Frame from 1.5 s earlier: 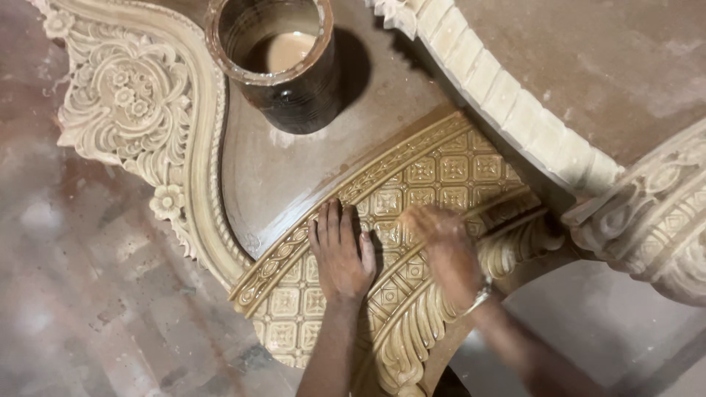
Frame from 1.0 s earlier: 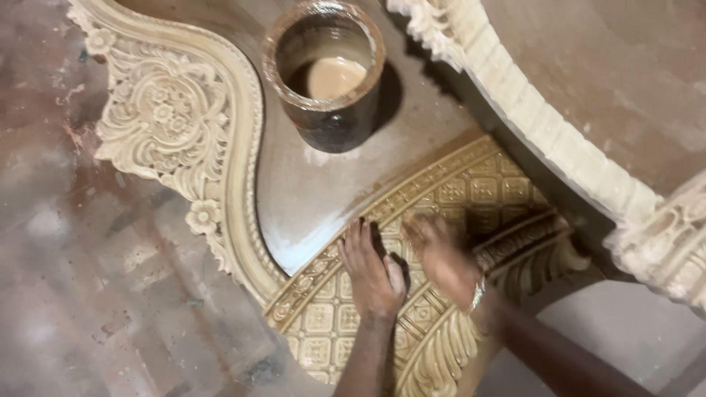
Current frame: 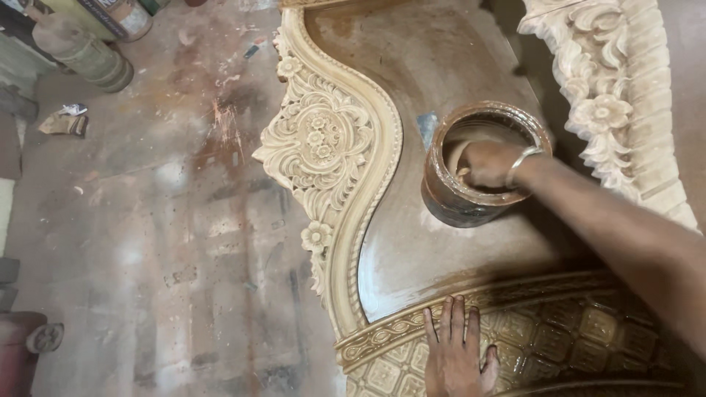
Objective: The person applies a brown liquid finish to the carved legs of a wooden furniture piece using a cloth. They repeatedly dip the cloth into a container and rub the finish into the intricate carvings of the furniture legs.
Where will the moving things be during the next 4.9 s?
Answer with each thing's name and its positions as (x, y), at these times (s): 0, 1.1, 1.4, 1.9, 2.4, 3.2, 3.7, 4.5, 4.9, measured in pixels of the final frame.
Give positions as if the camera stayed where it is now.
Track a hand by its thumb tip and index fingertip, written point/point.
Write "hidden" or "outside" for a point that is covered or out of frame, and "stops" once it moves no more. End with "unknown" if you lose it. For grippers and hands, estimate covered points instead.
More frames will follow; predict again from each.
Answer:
orange-stained cloth wad: (463, 168) (528, 339) (495, 356) (502, 359) (477, 377) (493, 352) (487, 370) (486, 352) (488, 334)
left hand: (494, 345)/(469, 309) (424, 362)/(412, 320) (428, 364)/(412, 323) (428, 364)/(411, 321) (423, 361)/(407, 321) (424, 365)/(411, 324) (423, 365)/(407, 323) stops
right hand: (468, 176)/(472, 177) (527, 330)/(514, 316) (490, 357)/(493, 344) (492, 363)/(493, 351) (478, 378)/(479, 381) (494, 362)/(486, 350) (497, 374)/(492, 359) (489, 356)/(480, 337) (494, 339)/(485, 326)

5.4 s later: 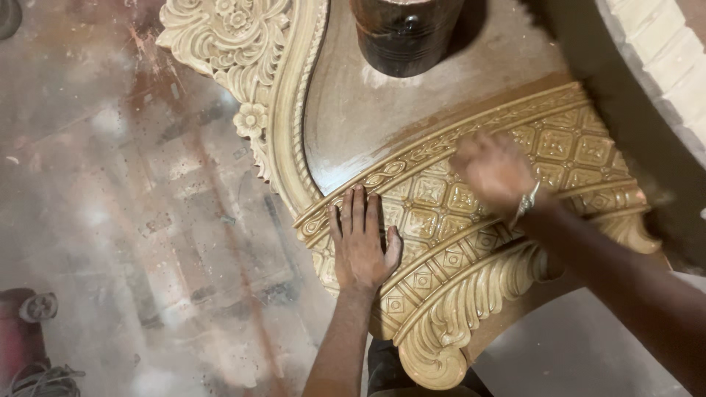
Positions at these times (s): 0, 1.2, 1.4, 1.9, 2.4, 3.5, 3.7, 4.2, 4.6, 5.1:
orange-stained cloth wad: (461, 158) (510, 130) (475, 165) (495, 145) (422, 179) (429, 164) (422, 188) (454, 179) (419, 199) (416, 205)
left hand: (391, 228)/(370, 194) (389, 226)/(364, 191) (388, 226)/(364, 192) (389, 226)/(364, 191) (389, 225)/(364, 191) (391, 225)/(367, 190) (392, 224)/(367, 189) (391, 223)/(368, 188) (390, 223)/(366, 189) (369, 223)/(350, 193)
right hand: (473, 177)/(461, 166) (491, 142)/(491, 129) (476, 160)/(474, 152) (495, 148)/(493, 138) (444, 187)/(430, 173) (421, 172)/(422, 159) (429, 193)/(417, 181) (437, 192)/(438, 183) (430, 192)/(422, 182) (423, 239)/(406, 217)

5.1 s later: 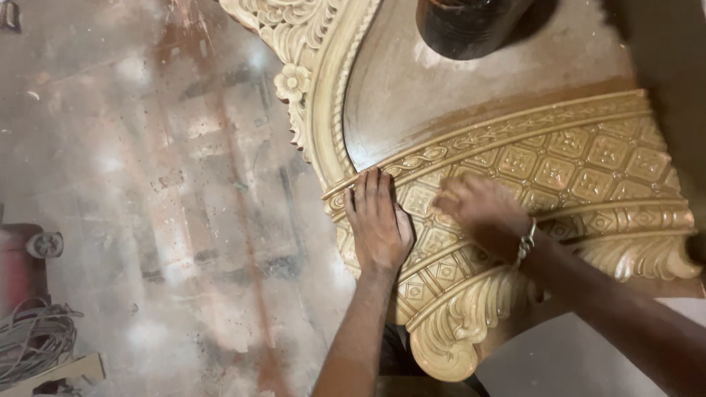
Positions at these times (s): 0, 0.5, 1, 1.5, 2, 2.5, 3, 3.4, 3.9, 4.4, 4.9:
orange-stained cloth wad: (447, 196) (436, 226) (460, 224) (457, 227) (490, 193) (511, 264) (524, 129) outside outside (558, 7) (445, 227)
left hand: (397, 208)/(383, 174) (401, 210)/(387, 173) (402, 208)/(387, 174) (401, 207)/(384, 173) (402, 207)/(387, 173) (421, 208)/(410, 167) (425, 231)/(441, 183) (446, 202)/(457, 162) (434, 203)/(453, 165) (368, 231)/(378, 180) (355, 249)/(367, 200)
right hand: (449, 232)/(434, 208) (452, 221)/(452, 218) (450, 224)/(451, 222) (467, 219)/(465, 220) (482, 211)/(482, 201) (520, 254)/(513, 232) (554, 112)/(540, 104) outside outside outside (437, 218)/(432, 211)

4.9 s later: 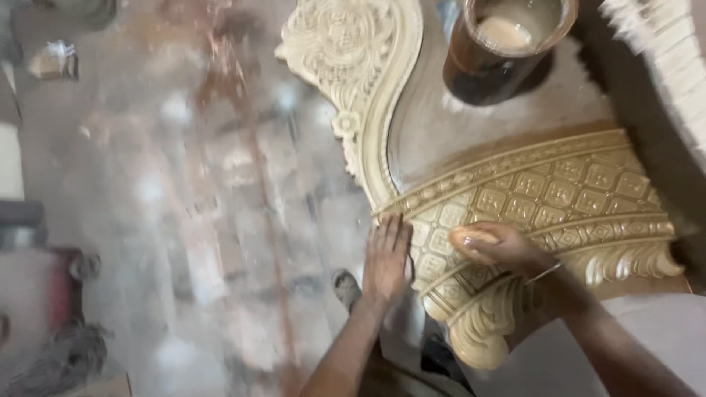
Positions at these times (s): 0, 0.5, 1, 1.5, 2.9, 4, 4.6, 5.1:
orange-stained cloth wad: (471, 240) (430, 251) (400, 244) (396, 236) (387, 246) (398, 267) (413, 278) (429, 267)
left hand: (395, 261)/(404, 220) (381, 237)/(361, 214) (379, 248)/(355, 235) (375, 253)/(356, 238) (342, 251)/(368, 242) (356, 263)/(380, 256) (365, 270)/(389, 264) (367, 264)/(390, 255)
right hand: (464, 233)/(459, 228) (432, 251)/(434, 244) (404, 243)/(403, 233) (394, 242)/(391, 229) (398, 253)/(387, 247) (399, 276)/(400, 269) (414, 283)/(419, 282) (416, 277)/(420, 267)

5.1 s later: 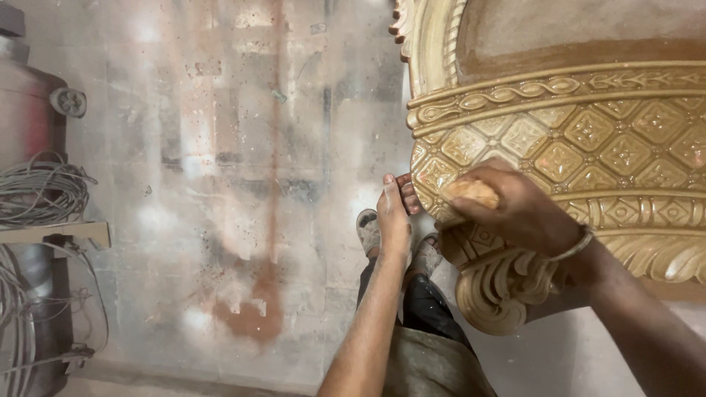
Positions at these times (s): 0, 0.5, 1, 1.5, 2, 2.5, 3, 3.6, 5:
orange-stained cloth wad: (470, 193) (460, 203) (459, 198) (444, 190) (438, 193) (457, 182) (501, 200) (451, 175) hidden
left hand: (385, 170)/(416, 169) (394, 182)/(424, 185) (391, 184)/(418, 184) (384, 180)/(411, 179) (385, 185)/(412, 184) (388, 182)/(414, 183) (392, 178)/(414, 180) (389, 169)/(413, 169) (471, 83)/(473, 77)
right hand: (449, 201)/(457, 191) (465, 198)/(465, 194) (465, 218)/(447, 209) (455, 204)/(443, 192) (452, 220)/(431, 203) (468, 196)/(449, 179) (494, 192)/(494, 183) (465, 173)/(458, 166) outside

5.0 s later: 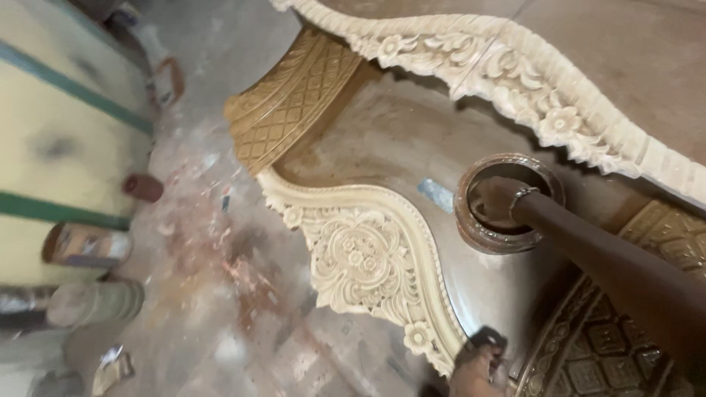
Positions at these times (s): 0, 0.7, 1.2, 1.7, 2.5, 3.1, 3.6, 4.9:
orange-stained cloth wad: hidden (552, 271) outside outside (573, 389) (576, 389) (580, 376) outside
left hand: (504, 365)/(496, 351) (493, 331)/(494, 325) (561, 357)/(593, 354) (558, 375)/(596, 375) (562, 354)/(601, 356) (559, 355)/(600, 353) (564, 342)/(606, 340) (552, 368)/(593, 367)
right hand: (482, 205)/(486, 203) (569, 273)/(582, 250) outside outside outside/(579, 395) (578, 383)/(594, 385) (564, 377)/(584, 369) outside

